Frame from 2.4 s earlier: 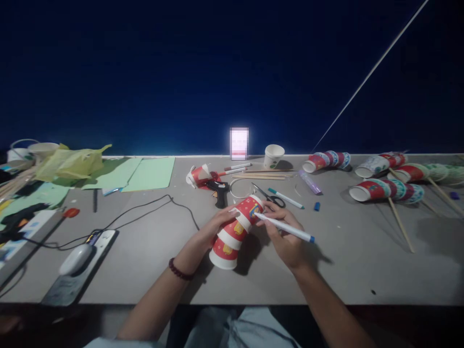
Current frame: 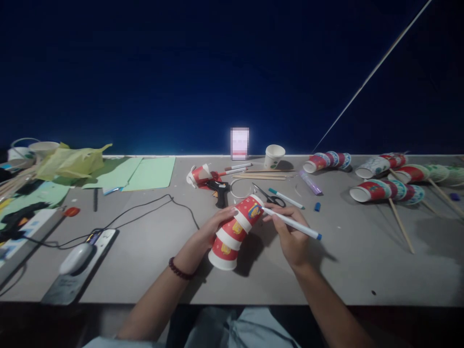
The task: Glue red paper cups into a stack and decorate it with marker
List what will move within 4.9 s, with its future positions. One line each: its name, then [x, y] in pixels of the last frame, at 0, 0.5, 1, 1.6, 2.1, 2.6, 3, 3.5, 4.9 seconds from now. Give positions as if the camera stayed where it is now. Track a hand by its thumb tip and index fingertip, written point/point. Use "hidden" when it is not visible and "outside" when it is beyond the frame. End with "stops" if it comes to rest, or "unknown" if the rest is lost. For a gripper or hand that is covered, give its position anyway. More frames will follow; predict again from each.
white marker with blue end: [292, 223] [285, 226] [283, 227] [284, 227] [293, 225] [289, 226] stops
left hand: [240, 211]/[249, 207] [238, 209]/[244, 208] [238, 209]/[244, 208] [237, 209]/[243, 208] [236, 209]/[243, 210] [235, 210]/[241, 212] [236, 209]/[243, 211] [236, 208]/[244, 211] [237, 213]/[245, 224]
right hand: [275, 213]/[276, 217] [266, 218]/[266, 221] [264, 220]/[263, 222] [265, 220]/[264, 223] [273, 217]/[273, 219] [270, 218]/[270, 221] [266, 220]/[265, 223] [269, 219]/[268, 222] [272, 217]/[267, 208]

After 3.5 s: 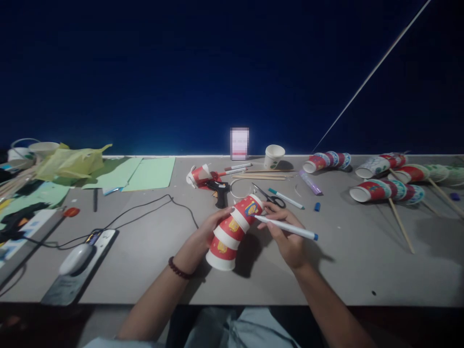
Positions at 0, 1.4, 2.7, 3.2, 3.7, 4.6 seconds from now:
stack of red paper cups: [233, 233] [232, 240] [225, 203] stops
left hand: [235, 208]/[243, 211] [237, 214]/[244, 224] [238, 214]/[237, 196] stops
right hand: [268, 219]/[267, 222] [272, 217]/[267, 208] [279, 219]/[266, 208] [268, 219]/[264, 216] [267, 221]/[263, 218] [269, 221]/[265, 220]

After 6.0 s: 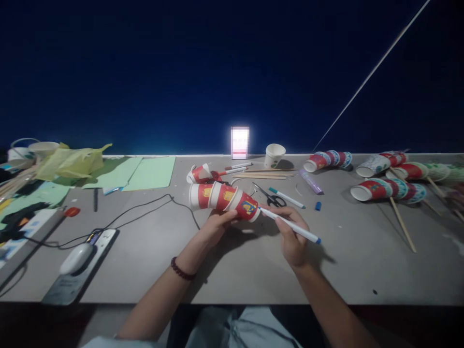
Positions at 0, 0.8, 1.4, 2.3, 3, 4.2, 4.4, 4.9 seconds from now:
stack of red paper cups: [225, 198] [236, 193] [237, 193] [237, 193] [223, 199] [228, 192] stops
white marker with blue end: [291, 225] [281, 226] [277, 224] [286, 224] [285, 219] [284, 228] stops
left hand: [238, 210]/[238, 197] [238, 206]/[247, 201] [240, 208]/[245, 201] [237, 205]/[247, 202] [234, 210]/[234, 195] unknown
right hand: [277, 216]/[270, 214] [263, 220]/[259, 218] [261, 219]/[255, 214] [269, 217]/[264, 213] [264, 216]/[270, 198] [271, 223]/[258, 214] [268, 223]/[256, 216] [267, 223]/[255, 219]

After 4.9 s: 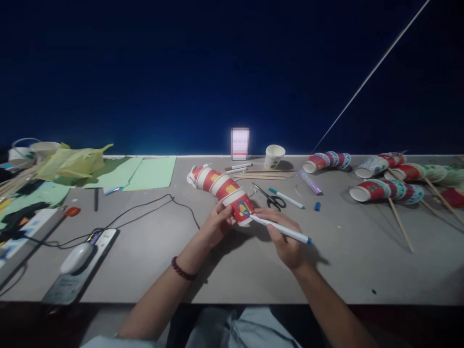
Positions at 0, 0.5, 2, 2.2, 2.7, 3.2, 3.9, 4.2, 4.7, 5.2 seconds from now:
stack of red paper cups: [230, 192] [230, 192] hidden [234, 192] [233, 198] [237, 197] [239, 198] [245, 199] [255, 197] [255, 199]
white marker with blue end: [282, 228] [284, 228] [282, 229] [278, 232] [288, 228] [273, 221] [266, 219] [269, 219] [280, 227] [285, 230]
right hand: [267, 222]/[255, 218] [270, 222]/[259, 216] [268, 225]/[256, 221] [266, 229]/[253, 225] [276, 224]/[265, 214] [250, 227]/[259, 201] [247, 231]/[256, 199] [249, 230]/[259, 199] [256, 227]/[268, 202] [270, 222]/[270, 207]

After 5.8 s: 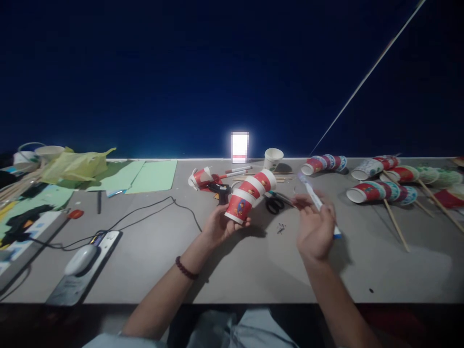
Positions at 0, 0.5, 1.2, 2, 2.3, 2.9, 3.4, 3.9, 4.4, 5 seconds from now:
stack of red paper cups: [249, 192] [262, 212] [269, 216] [264, 220] stops
white marker with blue end: [319, 204] [331, 206] hidden hidden hidden [278, 238] [275, 229] [302, 190] [279, 187] [287, 191]
blue marker cap: [314, 207] [314, 207] [290, 196] [241, 212] [244, 214] [249, 223] [250, 227] hidden hidden [273, 184]
white marker with teal end: [285, 201] [285, 201] [285, 201] [285, 201] [285, 201] [285, 201] [285, 201] [285, 201] [285, 201] [289, 191]
teal marker cap: [272, 193] [272, 193] [272, 193] [272, 193] [272, 193] [272, 193] [272, 193] [272, 193] [272, 193] [264, 202]
left hand: [231, 203]/[242, 205] [252, 227]/[251, 210] [249, 223]/[250, 206] [240, 213]/[245, 207] [243, 215]/[248, 209] [252, 226]/[255, 219] [252, 229]/[254, 225] [251, 225]/[249, 203] [249, 224]/[249, 203] [247, 221]/[246, 203]
right hand: [318, 204]/[310, 187] [319, 208]/[316, 198] [291, 201]/[296, 192] [278, 209]/[263, 214] [272, 211]/[258, 215] [268, 211]/[251, 214] [265, 213]/[251, 228] [288, 188]/[288, 181] [283, 187]/[275, 184] [280, 190]/[276, 186]

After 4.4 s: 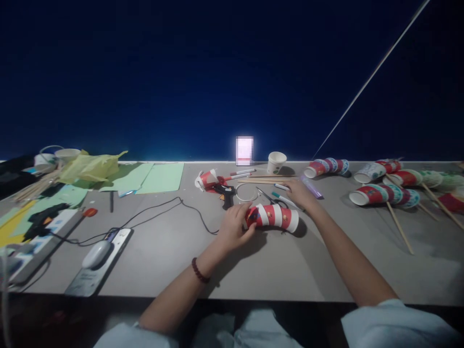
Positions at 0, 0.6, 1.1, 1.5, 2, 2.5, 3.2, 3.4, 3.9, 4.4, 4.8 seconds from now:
stack of red paper cups: [273, 217] [273, 217] [273, 217] [273, 217] [273, 217] [268, 220] [275, 218] [273, 209] [269, 203] stops
white marker with teal end: [286, 200] [293, 191] [287, 203] [280, 219] [295, 207] [309, 207] [290, 219] [291, 224] [283, 229] stops
teal marker cap: [276, 195] [268, 204] [262, 211] [257, 218] hidden hidden hidden hidden hidden hidden hidden
left hand: [253, 224]/[254, 204] [252, 222]/[251, 204] [258, 230]/[264, 224] [255, 226]/[259, 222] [234, 211]/[239, 211] [252, 233]/[252, 208] [265, 243]/[260, 214] [262, 237]/[257, 208] [259, 231]/[252, 203] stops
right hand: [286, 190]/[279, 187] [284, 192]/[280, 189] [265, 227]/[258, 224] [266, 231]/[263, 210] [284, 214]/[287, 202] [291, 210]/[288, 202] [277, 217]/[269, 211] [277, 222]/[273, 217] [268, 228]/[266, 227] [267, 228]/[264, 227] [269, 227]/[268, 225]

